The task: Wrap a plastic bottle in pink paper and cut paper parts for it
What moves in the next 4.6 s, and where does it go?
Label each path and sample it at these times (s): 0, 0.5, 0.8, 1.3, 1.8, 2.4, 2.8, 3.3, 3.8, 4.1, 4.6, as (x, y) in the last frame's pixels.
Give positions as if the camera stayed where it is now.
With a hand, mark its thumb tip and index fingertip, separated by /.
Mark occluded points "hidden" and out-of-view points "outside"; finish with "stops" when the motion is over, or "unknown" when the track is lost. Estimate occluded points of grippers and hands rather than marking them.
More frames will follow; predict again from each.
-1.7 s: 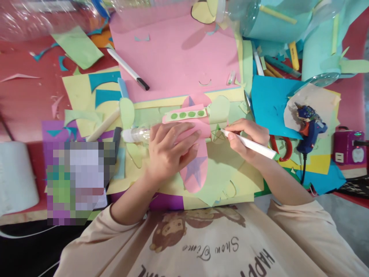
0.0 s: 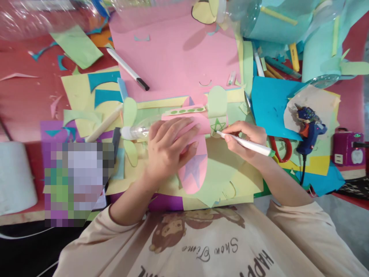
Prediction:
right hand: (224, 137)/(224, 139) (226, 136)/(225, 135) (224, 138)/(225, 139) (225, 137)/(225, 138) (228, 133)/(227, 132) (229, 134)/(228, 133) (225, 137)/(227, 140) (229, 134)/(229, 135) (230, 136)/(231, 140) (231, 132)/(231, 135) (226, 137)/(227, 141)

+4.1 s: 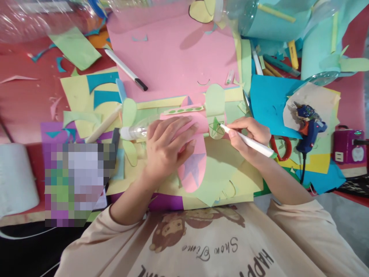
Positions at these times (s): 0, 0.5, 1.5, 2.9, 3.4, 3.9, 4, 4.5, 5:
white marker with green tip: (247, 140) (245, 144) (249, 141) (240, 144) (239, 145) (240, 145) (241, 144) stops
right hand: (229, 131)/(229, 134) (225, 136)/(226, 140) (229, 132)/(229, 136) (219, 138)/(219, 138) (220, 137)/(219, 139) (220, 137)/(219, 138) (222, 135)/(221, 136) stops

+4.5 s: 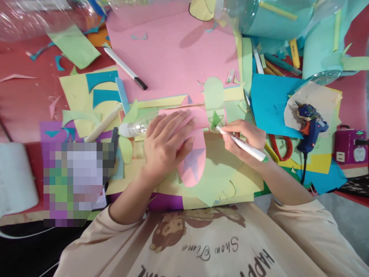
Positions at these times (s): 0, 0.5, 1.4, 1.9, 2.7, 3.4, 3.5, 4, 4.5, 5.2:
white marker with green tip: (242, 144) (243, 143) (240, 147) (253, 139) (250, 138) (251, 140) (253, 138) (254, 138) (240, 144) (237, 145)
left hand: (191, 138)/(198, 123) (190, 137)/(196, 123) (191, 137)/(198, 123) (190, 139)/(199, 130) (189, 139)/(197, 131) (189, 139)/(199, 130) (189, 139)/(200, 130) (189, 139)/(198, 131) stops
right hand: (223, 134)/(222, 136) (224, 133)/(223, 134) (221, 139)/(220, 139) (232, 130)/(232, 133) (231, 130)/(231, 134) (232, 130)/(232, 135) (233, 128)/(232, 133) (234, 128)/(235, 133) (220, 137)/(221, 136) (218, 138)/(218, 136)

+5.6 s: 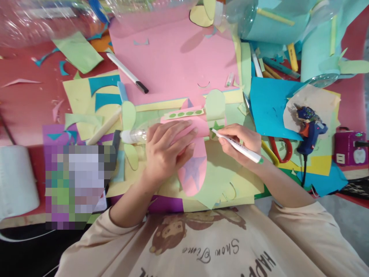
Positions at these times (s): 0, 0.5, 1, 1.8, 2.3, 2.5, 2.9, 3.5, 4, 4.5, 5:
white marker with green tip: (238, 146) (238, 146) (242, 147) (239, 146) (238, 146) (240, 146) (241, 147) (241, 146) (244, 148) stops
left hand: (189, 141)/(198, 134) (189, 141)/(197, 134) (188, 142)/(198, 133) (189, 141)/(197, 134) (188, 141)/(198, 133) (189, 142)/(199, 134) (189, 141)/(196, 134) (189, 141)/(197, 134) (188, 140)/(197, 134) (189, 139)/(198, 125) (190, 139)/(198, 127)
right hand: (219, 140)/(219, 138) (218, 140)/(219, 138) (221, 139)/(221, 139) (220, 139)/(220, 139) (218, 140)/(219, 139) (220, 139)/(219, 139) (220, 140)/(220, 140) (221, 138)/(221, 139) (223, 141)/(224, 142) (224, 135)/(226, 134) (223, 136)/(223, 138)

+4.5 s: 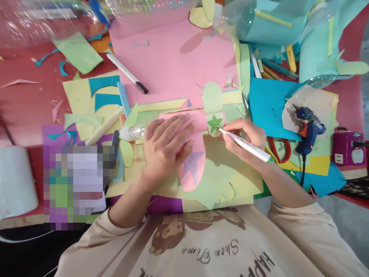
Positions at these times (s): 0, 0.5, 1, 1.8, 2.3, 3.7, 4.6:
right hand: (223, 136)/(225, 134) (222, 136)/(222, 138) (224, 135)/(224, 137) (224, 136)/(226, 141) (225, 135)/(225, 137) (226, 135)/(227, 140) (228, 135)/(230, 141)

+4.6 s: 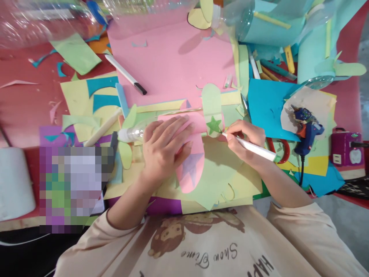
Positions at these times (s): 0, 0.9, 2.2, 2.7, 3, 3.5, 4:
plastic bottle airplane wrapped in pink paper: (179, 128) (179, 127) (179, 129) (180, 131) (180, 128) (179, 103) (178, 98)
white marker with green tip: (249, 145) (246, 145) (259, 144) (244, 127) (239, 126) (243, 99) (245, 83)
left hand: (188, 141)/(195, 128) (188, 140)/(195, 127) (188, 142)/(197, 129) (189, 143)/(196, 134) (190, 146)/(198, 138) (191, 140)/(198, 128) (194, 138)/(196, 124)
right hand: (227, 137)/(229, 142) (226, 135)/(227, 139) (242, 132)/(232, 130) (222, 131)/(229, 103) (217, 133)/(222, 107) (216, 113)/(225, 79) (223, 92)/(232, 69)

